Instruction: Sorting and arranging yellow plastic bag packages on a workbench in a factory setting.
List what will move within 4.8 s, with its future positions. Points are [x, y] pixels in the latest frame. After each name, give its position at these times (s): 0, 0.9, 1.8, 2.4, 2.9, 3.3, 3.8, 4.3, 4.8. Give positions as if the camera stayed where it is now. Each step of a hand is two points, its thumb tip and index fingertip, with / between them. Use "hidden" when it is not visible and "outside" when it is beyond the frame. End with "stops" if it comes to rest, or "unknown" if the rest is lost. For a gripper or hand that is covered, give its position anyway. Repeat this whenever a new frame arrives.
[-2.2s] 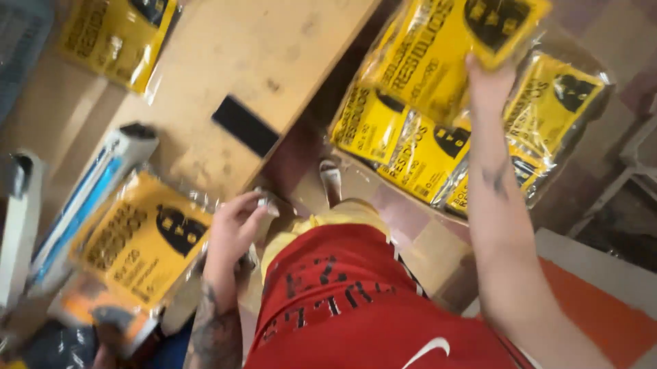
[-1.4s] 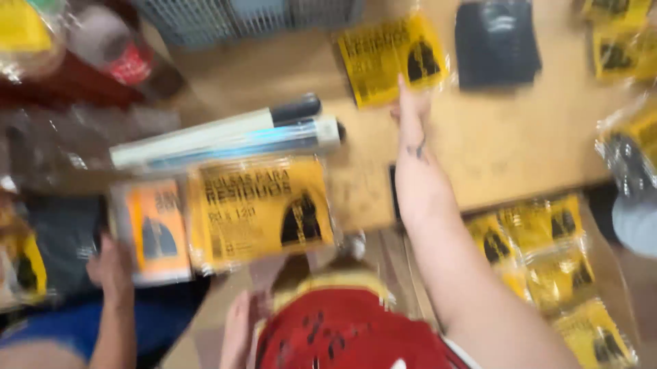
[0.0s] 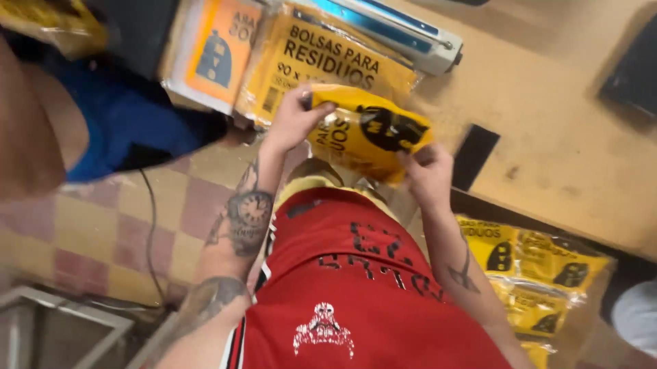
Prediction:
yellow 60x90 trash bag package: [364, 133] [320, 74] [325, 58] [336, 62] [331, 69] [339, 71] [350, 85] [437, 231] [553, 256]
white and blue heat sealer with black-handled lever: [375, 23] [375, 23] [375, 23] outside outside outside outside stops
left hand: [339, 102]/[336, 84] [272, 33]/[282, 42] [306, 14]/[300, 9] [311, 19]/[298, 18] [310, 27]/[307, 25] [313, 26]/[303, 24] [333, 61]/[337, 43] [418, 170]/[427, 164] [406, 217]/[410, 202]
right hand: [398, 151]/[411, 154] [400, 96]/[401, 108] outside [431, 15]/[436, 35] [419, 14]/[426, 33] [423, 12]/[431, 21] [467, 87]/[468, 69] [491, 293]/[488, 274] [573, 286]/[571, 289]

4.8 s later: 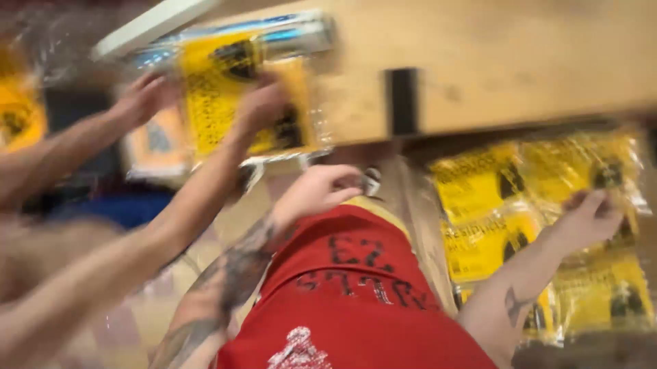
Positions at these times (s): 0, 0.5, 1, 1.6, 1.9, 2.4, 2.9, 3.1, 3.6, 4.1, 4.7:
yellow 60x90 trash bag package: [226, 92] [235, 80] [235, 85] [223, 82] [217, 77] [221, 77] [225, 76] [300, 116] [597, 341] [494, 255] [472, 242]
white and blue heat sealer with black-handled lever: [221, 31] [221, 31] [195, 14] [256, 43] [267, 38] [279, 36] [266, 28] stops
left hand: [360, 193]/[362, 178] [220, 74]/[212, 66] [207, 66]/[209, 67] [219, 79]/[223, 79] [221, 72]/[225, 71] [224, 71]/[222, 73] [235, 87]/[239, 75] [277, 141]/[278, 126] [413, 200]/[428, 181] [361, 206]/[363, 187] [276, 185]/[274, 172]
right hand: [595, 194]/[595, 198] [312, 52]/[320, 58] outside [311, 13]/[323, 25] [310, 9]/[323, 20] [309, 9]/[324, 10] [333, 34]/[328, 23] [363, 169]/[367, 139] [528, 291]/[538, 281] [517, 235]/[519, 240] [370, 124]/[376, 126]

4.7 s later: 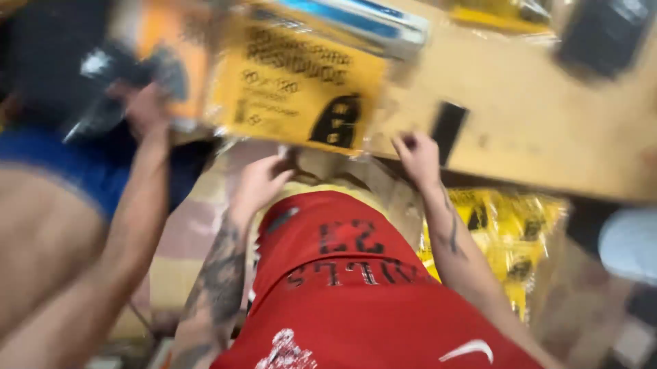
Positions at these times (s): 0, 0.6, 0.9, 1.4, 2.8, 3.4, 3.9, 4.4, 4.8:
yellow 60x90 trash bag package: [501, 10] outside outside [411, 150] [320, 73] [332, 82] [333, 82] [314, 74] [457, 229]
white and blue heat sealer with black-handled lever: [354, 15] [354, 15] [354, 15] [354, 15] outside outside outside [330, 3] [330, 3]
left hand: [291, 173]/[289, 158] [245, 212]/[240, 209] [253, 214]/[248, 210] [382, 141]/[376, 103] [154, 127]/[151, 115] [134, 122]/[142, 103] [143, 107]/[153, 90] [298, 57]/[298, 42] [417, 190]/[421, 182]
right hand: [397, 135]/[401, 138] outside outside [428, 162]/[443, 138] outside/[410, 4] [401, 4]/[405, 18] [402, 5]/[409, 12] [468, 34]/[465, 23] [461, 236]/[449, 226]

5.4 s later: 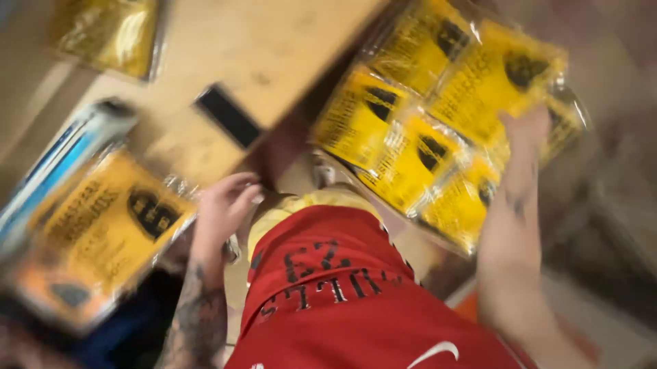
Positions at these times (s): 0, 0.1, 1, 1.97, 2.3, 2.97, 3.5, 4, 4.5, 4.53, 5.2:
yellow 60x90 trash bag package: [493, 84] [474, 87] hidden hidden hidden hidden hidden hidden hidden hidden hidden
yellow 60x90 trash bag package: [108, 33] [108, 33] outside [108, 246] [107, 205] [195, 152] [185, 155] [127, 190] [112, 209] [109, 211] [434, 131]
white and blue heat sealer with black-handled lever: [56, 174] [56, 174] [56, 174] [56, 174] [56, 174] [20, 163] [44, 154] [47, 173] outside stops
left hand: [254, 190]/[255, 182] [243, 201]/[242, 196] [155, 254]/[160, 246] [97, 251]/[67, 251] [85, 298]/[79, 288] [136, 297]/[134, 276] [105, 305]/[102, 284] [72, 204]/[75, 206] [48, 229]/[41, 215] [48, 234]/[39, 220] [138, 208]/[142, 188]
right hand: [505, 101]/[529, 98] [467, 102]/[473, 98] outside [143, 208]/[151, 198] [97, 143]/[110, 155] [43, 115]/[78, 103] [67, 95]/[85, 94] [70, 115]/[85, 108] outside [46, 142]/[25, 147] [447, 145]/[453, 138]

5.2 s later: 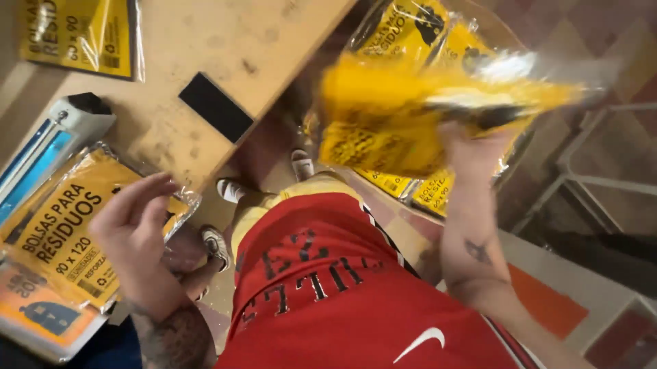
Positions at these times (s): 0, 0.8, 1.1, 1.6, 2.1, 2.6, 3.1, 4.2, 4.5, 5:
yellow 60x90 trash bag package: [431, 113] [451, 71] stops
yellow 60x90 trash bag package: [80, 33] [80, 33] [80, 33] [80, 33] [80, 33] [103, 6] outside [48, 230] [66, 223] [89, 211]
white and blue heat sealer with black-handled lever: [41, 154] [41, 154] [41, 154] [41, 154] [41, 154] [41, 154] [41, 154] [10, 176] [31, 177] [42, 171]
left hand: [160, 197]/[163, 176] [216, 265]/[205, 258] [146, 267]/[133, 266] [67, 256]/[44, 274] [66, 236]/[48, 243] [147, 263]/[144, 262] [88, 214]/[52, 192] [4, 242]/[3, 234] [4, 237]/[9, 232] [26, 229]/[33, 234]
right hand: [450, 122]/[456, 115] [253, 135]/[242, 99] [245, 143]/[235, 113] [233, 134]/[231, 94] [180, 86]/[182, 56] outside [85, 77]/[59, 46] outside [13, 132]/[48, 118] [38, 122]/[67, 118]

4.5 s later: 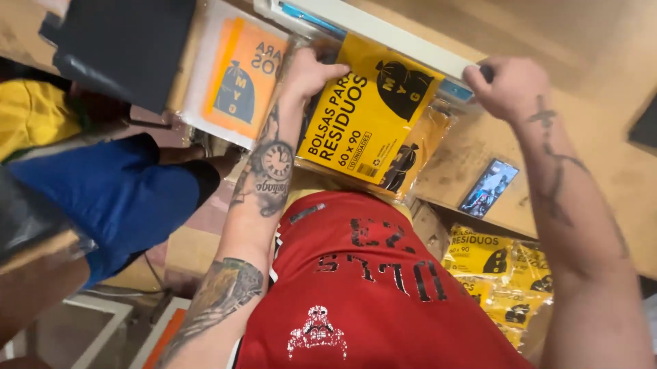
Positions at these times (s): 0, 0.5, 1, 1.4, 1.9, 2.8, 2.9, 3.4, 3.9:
yellow 60x90 trash bag package: [370, 113] [368, 110] [365, 111] [368, 110] [409, 184] [520, 290] [537, 275] [537, 275] hidden
yellow 60x90 trash bag package: hidden hidden hidden hidden hidden [559, 171] [551, 151] [513, 69] [484, 5]
white and blue heat sealer with black-handled lever: [385, 39] [385, 39] [372, 33] [368, 25] [410, 79] stops
left hand: [350, 68]/[339, 50] [351, 73]/[323, 52] [350, 73]/[322, 52] [350, 77]/[335, 71] [381, 199]/[392, 188] [421, 281]/[427, 267] [415, 280]/[418, 264] [338, 243]/[333, 228] [246, 222]/[243, 228]
right hand: [468, 67]/[478, 88] [468, 70]/[466, 84] [465, 69]/[468, 87] [466, 69]/[490, 79] [407, 220]/[439, 196] [508, 346]/[513, 355] [496, 324]/[498, 325] [455, 217]/[462, 206] outside

